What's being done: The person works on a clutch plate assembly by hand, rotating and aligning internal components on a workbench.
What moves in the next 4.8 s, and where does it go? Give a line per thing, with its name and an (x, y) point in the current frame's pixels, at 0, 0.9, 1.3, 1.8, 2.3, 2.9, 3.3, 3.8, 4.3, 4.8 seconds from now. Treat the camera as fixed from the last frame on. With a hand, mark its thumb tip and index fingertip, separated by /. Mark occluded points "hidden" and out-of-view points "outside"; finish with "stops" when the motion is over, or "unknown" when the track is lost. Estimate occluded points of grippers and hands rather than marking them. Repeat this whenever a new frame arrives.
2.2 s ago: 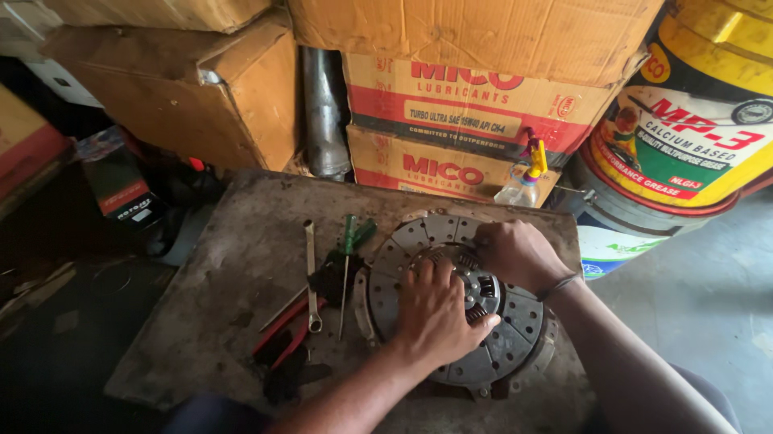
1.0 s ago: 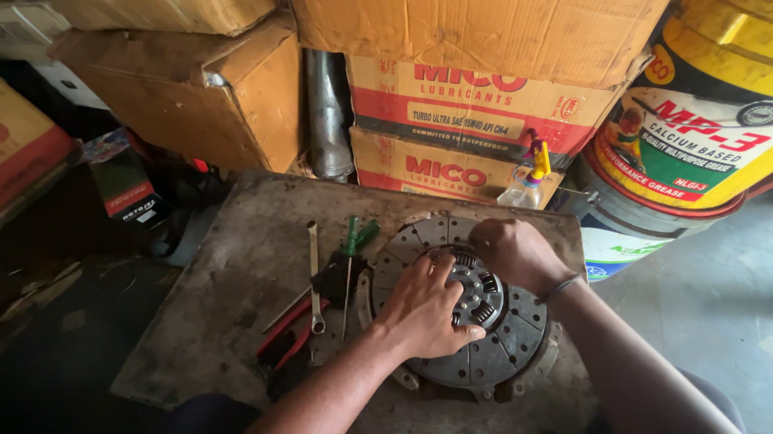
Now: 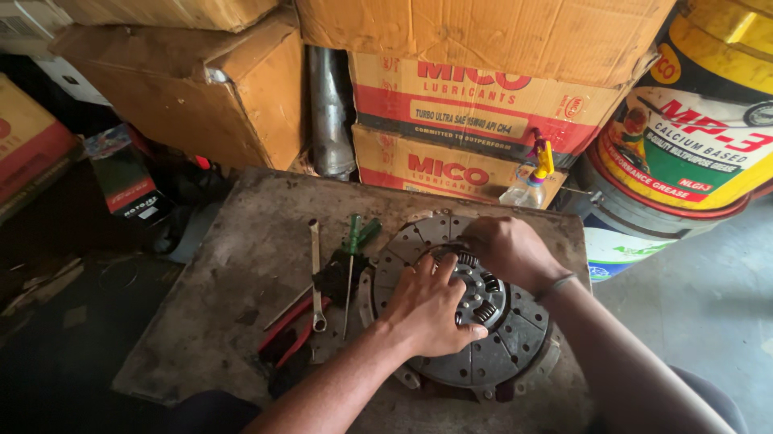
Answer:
small dark piece of sandpaper: hidden (497, 253) (500, 255) (495, 248) (490, 252) (496, 253) (499, 254) (495, 245) (486, 247) (477, 248)
left hand: (479, 335)/(450, 286) (482, 336)/(452, 287) (483, 337)/(452, 289) (463, 343)/(448, 296) (488, 336)/(447, 299) (493, 335)/(451, 300) (493, 333)/(453, 296) (495, 330)/(450, 293) (486, 339)/(450, 300) (460, 344)/(455, 293)
right hand: (468, 245)/(468, 241) (495, 256)/(504, 254) (502, 260)/(508, 258) (499, 249)/(507, 248) (495, 256)/(499, 252) (496, 254)/(499, 251) (503, 259)/(505, 255) (496, 251)/(498, 246) (481, 252)/(489, 247) (485, 253)/(486, 250)

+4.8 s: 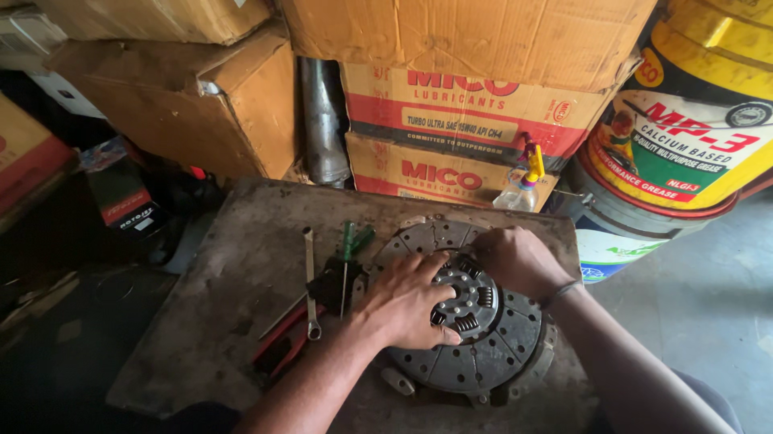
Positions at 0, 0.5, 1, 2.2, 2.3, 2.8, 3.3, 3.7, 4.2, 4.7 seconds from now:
small dark piece of sandpaper: (469, 251) (449, 248) hidden hidden hidden hidden (476, 246) (483, 250) (491, 257) (485, 244)
left hand: (451, 346)/(447, 295) (454, 347)/(451, 295) (453, 348)/(448, 296) (455, 345)/(448, 293) (455, 345)/(448, 294) (456, 346)/(447, 294) (457, 345)/(450, 292) (457, 343)/(448, 292) (468, 339)/(445, 291) (485, 335)/(446, 291)
right hand: (476, 255)/(477, 252) (456, 252)/(457, 245) (454, 245)/(452, 238) (471, 244)/(472, 243) (471, 243)/(469, 242) (465, 250)/(462, 246) (480, 247)/(481, 246) (484, 256)/(486, 248) (490, 263)/(489, 249) (481, 250)/(483, 239)

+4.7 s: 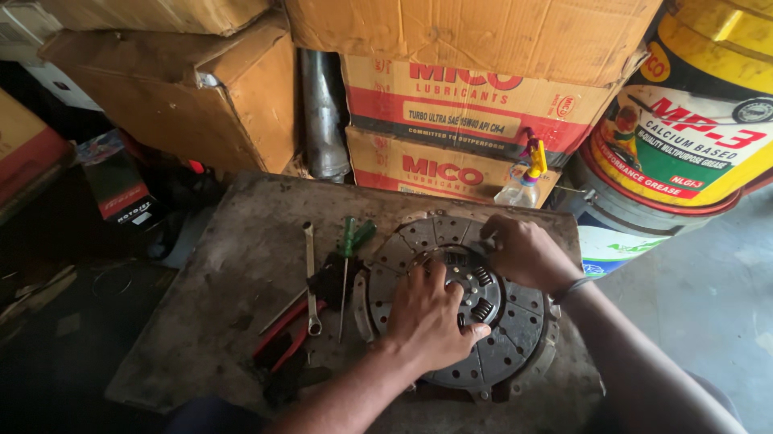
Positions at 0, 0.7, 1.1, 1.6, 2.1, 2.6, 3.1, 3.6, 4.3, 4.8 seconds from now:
small dark piece of sandpaper: (488, 242) (491, 248) (493, 252) (488, 246) (490, 246) (493, 246) (495, 230) (491, 251) (477, 239) (466, 244)
left hand: (488, 335)/(449, 290) (466, 340)/(443, 290) (476, 334)/(446, 292) (484, 331)/(443, 289) stops
right hand: (484, 249)/(486, 238) (485, 251)/(489, 250) (490, 257)/(497, 255) (485, 252)/(490, 247) (465, 247)/(469, 246) (490, 246)/(493, 245) (490, 234)/(487, 229) (506, 252)/(486, 240) (482, 243)/(480, 231) (468, 249)/(474, 247)

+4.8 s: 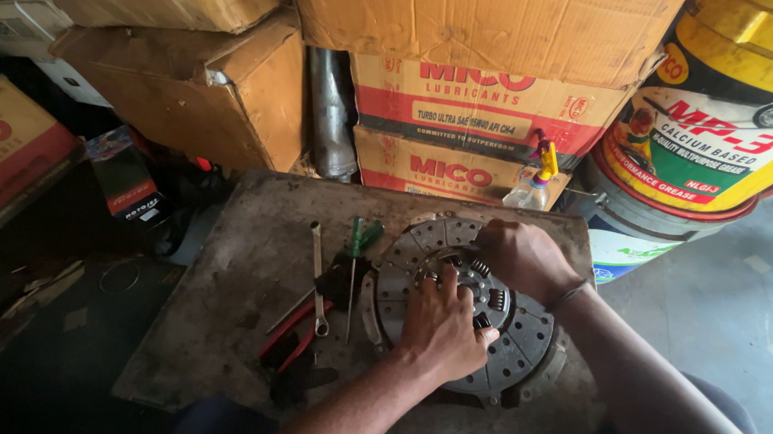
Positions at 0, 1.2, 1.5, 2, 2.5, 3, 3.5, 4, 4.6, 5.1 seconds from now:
small dark piece of sandpaper: (477, 247) hidden hidden hidden (492, 248) (487, 247) (482, 247) (489, 247) (496, 247) hidden
left hand: (494, 334)/(456, 292) (494, 335)/(455, 290) (492, 334)/(455, 289) (484, 341)/(453, 294) (483, 337)/(448, 300) (490, 336)/(452, 298) (494, 337)/(457, 296) (497, 337)/(459, 298) (498, 337)/(462, 301) (496, 343)/(454, 310)
right hand: (479, 252)/(484, 250) (481, 252)/(476, 247) (480, 252)/(470, 248) (485, 255)/(471, 245) (490, 256)/(490, 241) (487, 250)/(491, 247) (482, 251)/(484, 246) (485, 252)/(487, 245) (490, 254)/(504, 254) (501, 263)/(511, 260)

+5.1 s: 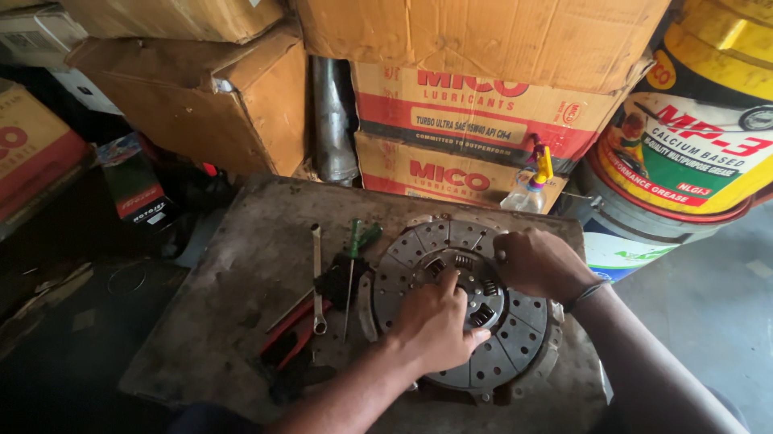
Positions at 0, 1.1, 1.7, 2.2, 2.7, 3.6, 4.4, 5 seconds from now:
small dark piece of sandpaper: hidden hidden hidden (491, 252) (501, 244) (478, 243) hidden hidden
left hand: (486, 339)/(447, 307) (475, 338)/(453, 289) (474, 340)/(454, 291) (477, 338)/(451, 290) (494, 331)/(452, 293) (471, 341)/(451, 293) stops
right hand: (492, 261)/(502, 259) (490, 257)/(490, 251) (481, 254)/(482, 249) (491, 258)/(499, 254) (497, 245)/(495, 238) (483, 250)/(482, 246) stops

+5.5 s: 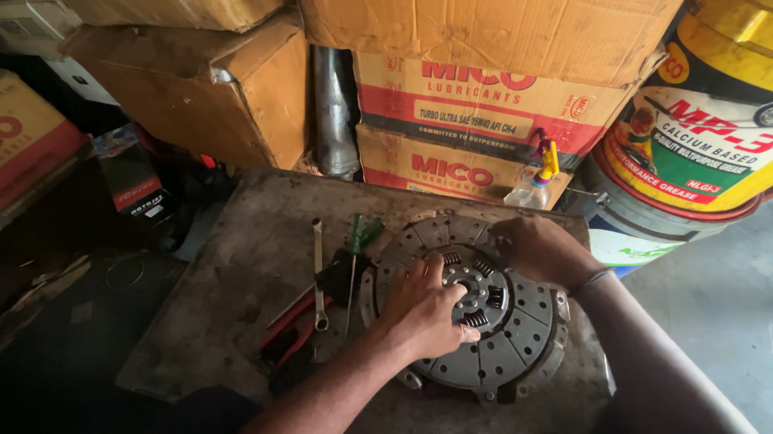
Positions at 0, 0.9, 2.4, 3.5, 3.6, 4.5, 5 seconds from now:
small dark piece of sandpaper: (495, 241) (501, 247) (500, 247) (484, 242) (466, 241) (480, 242) (483, 230)
left hand: (476, 341)/(455, 291) (478, 340)/(455, 291) (479, 337)/(456, 289) (475, 340)/(476, 287) (476, 338)/(478, 288) (480, 333)/(472, 297) (469, 260)/(457, 238)
right hand: (496, 246)/(497, 245) (500, 251)/(504, 251) (492, 254)/(503, 254) (479, 247)/(482, 239) (471, 249)/(471, 241) (484, 250)/(479, 243) (491, 229)/(483, 220)

